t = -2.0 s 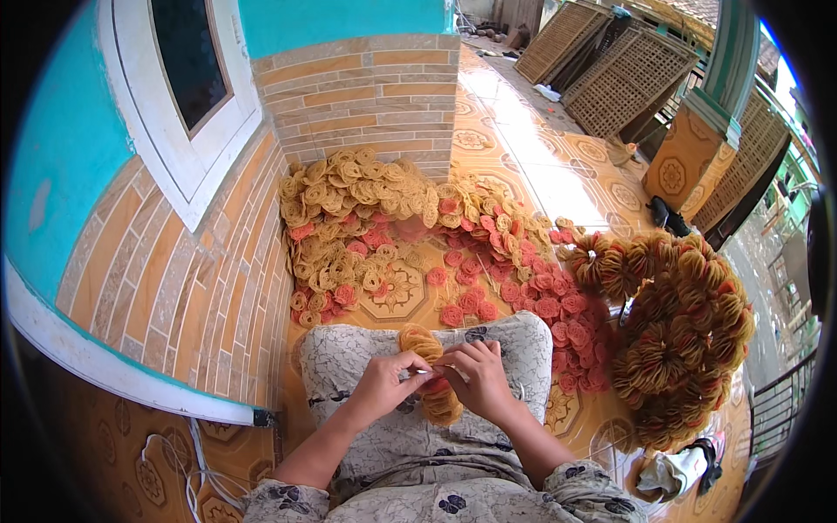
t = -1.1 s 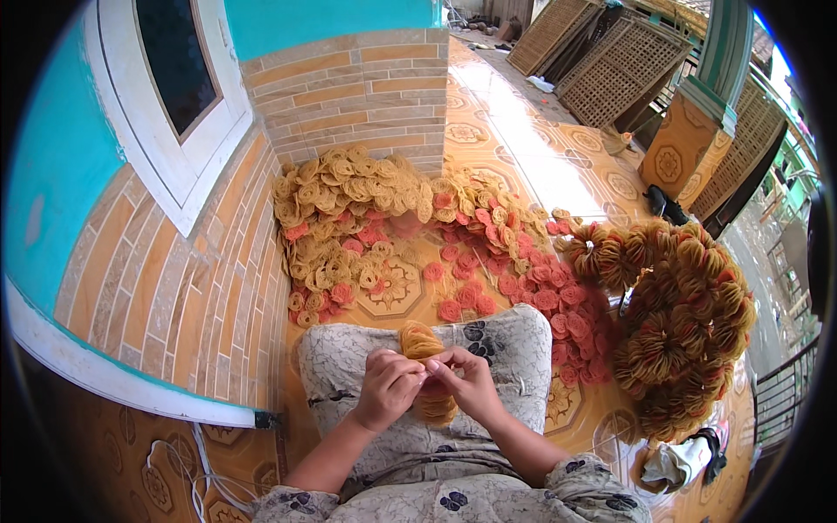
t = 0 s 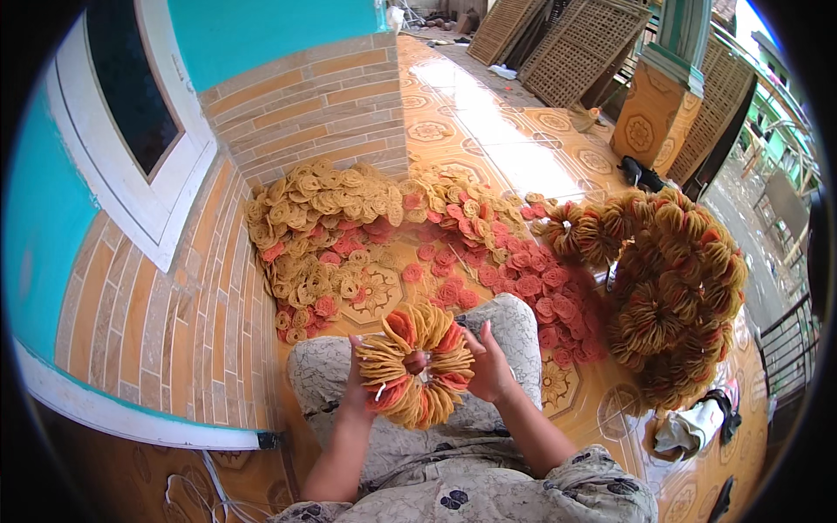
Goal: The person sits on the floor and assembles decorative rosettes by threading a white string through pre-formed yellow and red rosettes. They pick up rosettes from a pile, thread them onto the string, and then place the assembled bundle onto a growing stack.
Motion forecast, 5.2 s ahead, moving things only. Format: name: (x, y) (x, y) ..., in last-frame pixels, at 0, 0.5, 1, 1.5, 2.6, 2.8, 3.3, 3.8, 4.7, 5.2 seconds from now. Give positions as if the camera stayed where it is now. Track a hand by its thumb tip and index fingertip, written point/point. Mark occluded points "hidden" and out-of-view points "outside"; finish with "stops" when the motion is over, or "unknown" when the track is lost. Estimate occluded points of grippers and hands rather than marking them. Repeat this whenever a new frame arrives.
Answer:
tied ring bundle of yellow and red rosettes: (415, 365) (525, 378) (762, 239) (727, 240) (700, 211) (667, 211) stops
left hand: (351, 337)/(400, 343) (431, 349)/(456, 354) (372, 336)/(386, 331) (303, 350)/(308, 339) (247, 403)/(253, 392) (239, 398)/(245, 389) (217, 439)/(218, 424) (278, 418)/(253, 409) (337, 347)/(335, 335) (339, 362)/(334, 343)
right hand: (485, 325)/(445, 333) (583, 362)/(558, 344) (754, 252)/(774, 227) (731, 264)/(745, 231) (699, 239)/(711, 217) (676, 248)/(690, 230) (563, 395)/(569, 394) (565, 402)/(571, 401) (473, 353)/(466, 337) (501, 267)/(500, 257)

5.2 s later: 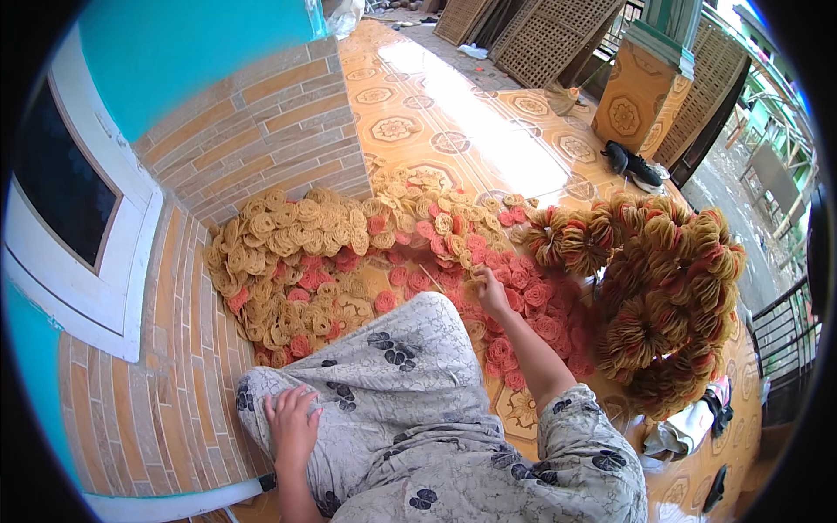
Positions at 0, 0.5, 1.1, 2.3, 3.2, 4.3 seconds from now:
white plastic string: hidden hidden hidden outside (191, 506) (300, 348)
left hand: (320, 414)/(312, 395) (361, 385)/(347, 378) (352, 405)/(347, 392) (296, 464)/(293, 460) (205, 501)/(207, 501) (329, 368)/(329, 362)
right hand: (479, 285)/(478, 273) (466, 336)/(470, 328) (437, 336)/(427, 321) (434, 257)/(441, 250) (402, 234)/(410, 232) (338, 371)/(343, 372)

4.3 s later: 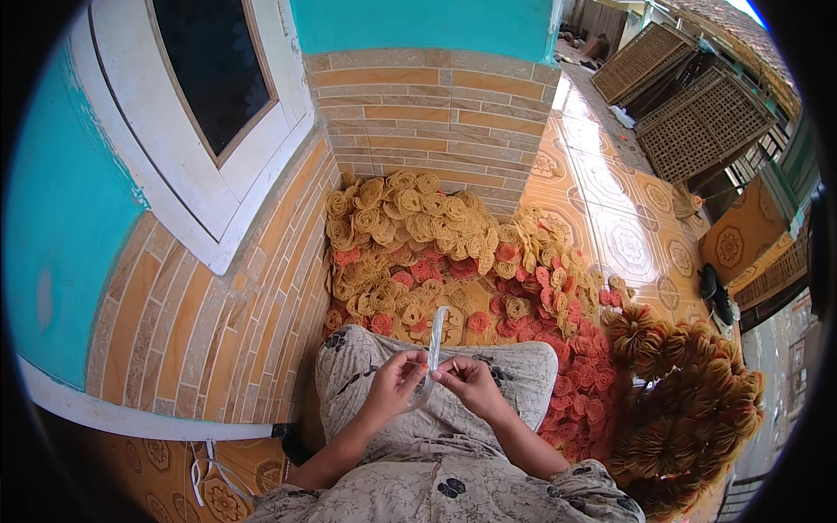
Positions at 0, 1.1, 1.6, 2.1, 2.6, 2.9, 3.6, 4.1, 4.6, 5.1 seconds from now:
white plastic string: (434, 350) (438, 346) (433, 350) (438, 351) (440, 352) (423, 364) (491, 361) (438, 400) (458, 413) (450, 385)
second white plastic string: hidden hidden hidden hidden hidden (406, 350) (229, 494) (227, 476) stops
left hand: (424, 368)/(424, 361) (431, 359)/(429, 359) (426, 365)/(424, 363) (430, 367)/(427, 366) (429, 366)/(425, 362) (396, 361)/(399, 356) (192, 463)/(178, 456) (429, 363)/(437, 355) (447, 356)/(453, 358) (444, 313)/(437, 311)
right hand: (433, 374)/(435, 377) (431, 370)/(439, 375) (438, 364)/(436, 366) (439, 365)/(441, 370) (437, 368)/(442, 370) (443, 357)/(444, 363) (553, 312)/(555, 322) (433, 393)/(434, 396) (433, 384)/(432, 385) (450, 304)/(452, 309)

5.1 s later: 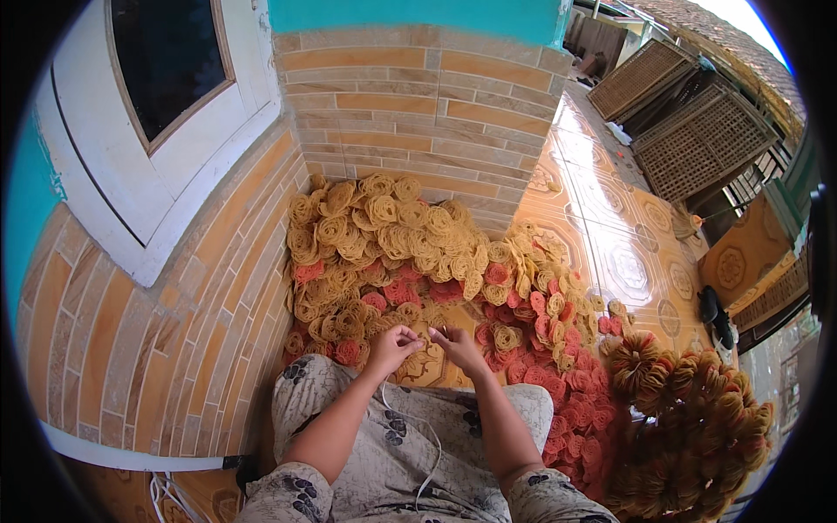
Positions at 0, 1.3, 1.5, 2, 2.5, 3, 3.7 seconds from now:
white plastic string: (425, 431) (446, 426) (444, 419) (442, 419) (442, 420) (443, 422) (447, 405)
thin wooden needle: (441, 335) (434, 332) (435, 338) (424, 339) (423, 341) (424, 339) (416, 349)
left hand: (422, 343)/(414, 340) (420, 334)/(419, 336) (420, 332)/(419, 334) (418, 332)/(419, 332) (418, 332)/(418, 333) (420, 334)/(419, 335) (414, 327)/(413, 329)
right hand: (429, 332)/(431, 337) (442, 328)/(430, 325) (435, 333)/(429, 327) (427, 339)/(422, 335) (425, 340)/(422, 336) (425, 342)/(427, 337) (420, 357)/(422, 353)

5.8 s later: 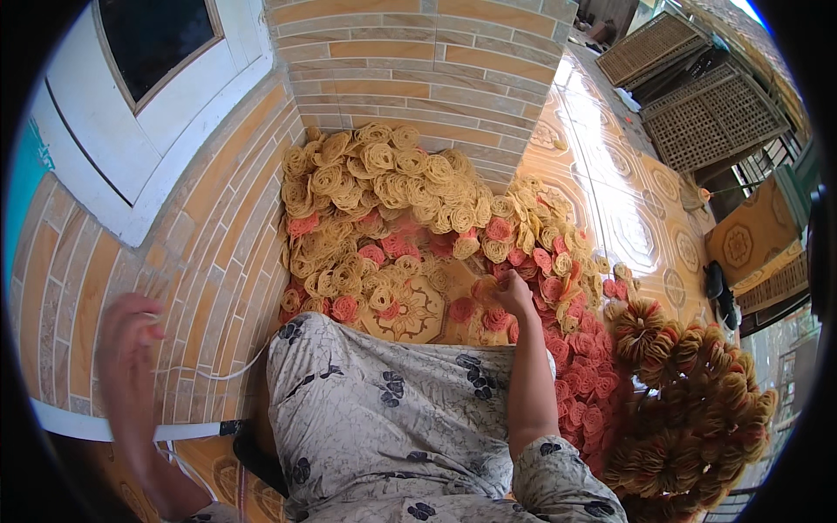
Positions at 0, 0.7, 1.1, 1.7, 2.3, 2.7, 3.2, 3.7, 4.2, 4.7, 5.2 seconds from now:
white plastic string: (235, 373) (298, 369) (309, 367) (311, 364) (310, 362) (312, 362) (310, 361) (311, 361) (312, 359) (303, 361) (301, 362)
thin wooden needle: hidden (423, 297) (427, 306) (432, 308) (438, 296) (437, 290) (438, 293) (433, 285) (432, 294) (413, 274) (416, 274)
small bunch of yellow rosettes: (487, 289) (452, 268) (446, 271) (445, 273) (440, 272) (416, 305) (419, 306) (421, 302) (422, 305) (397, 289) (402, 290)
left hand: (137, 340)/(142, 331) (411, 307)/(418, 309) (421, 319)/(421, 318) (425, 324)/(423, 321) (426, 320)/(424, 319) (419, 317)/(417, 317) (424, 317)/(421, 316) (414, 314)/(410, 314) (416, 316)/(413, 315) (396, 305)/(391, 305) (400, 304)/(396, 305)
right hand: (490, 294)/(501, 278) (459, 281)/(464, 264) (456, 283)/(451, 265) (451, 284)/(449, 266) (455, 277)/(448, 271) (460, 288)/(467, 283) (463, 277)/(464, 279) (447, 281)/(457, 269) (443, 287)/(448, 283) (427, 279)/(430, 264) (434, 278)/(433, 275)

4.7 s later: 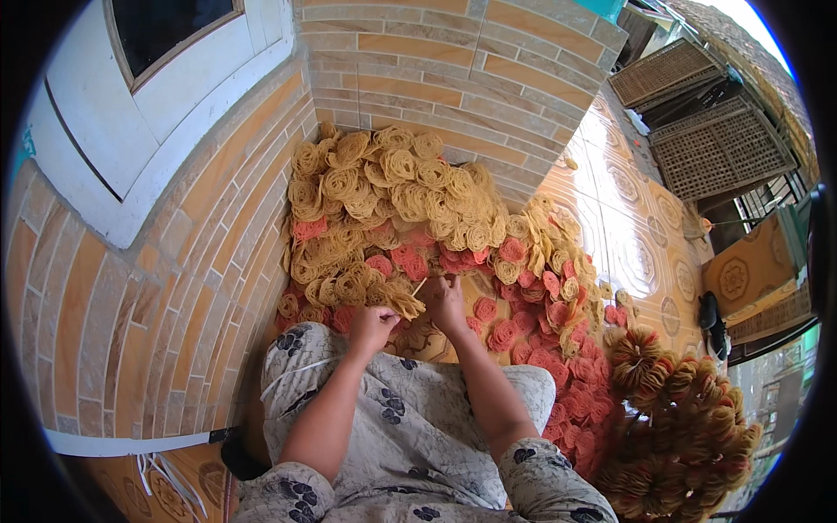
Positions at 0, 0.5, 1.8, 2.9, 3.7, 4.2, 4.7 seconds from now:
white plastic string: (298, 370) (296, 371) (302, 366) (296, 342) stops
thin wooden needle: (418, 288) (422, 288) (440, 307) (451, 320) (459, 318) (451, 322) hidden
small bunch of yellow rosettes: (402, 302) (407, 304) (432, 313) (432, 341) (431, 346) (431, 349) (425, 336)
red rosette: hidden hidden hidden (472, 299) (442, 332) (441, 334) (436, 322)
red rosette: hidden hidden hidden hidden (480, 308) (463, 308) (440, 319)
left hand: (399, 318)/(393, 317) (404, 318)/(399, 318) (422, 329)/(418, 325) (441, 336)/(440, 337) (439, 338)/(437, 338) (440, 336)/(437, 337) (433, 329)/(429, 330)
right hand: (433, 293)/(436, 278) (440, 293)/(439, 289) (461, 297)/(462, 294) (472, 306)/(477, 300) (480, 311)/(490, 304) (469, 316)/(472, 311) (523, 242)/(531, 240)

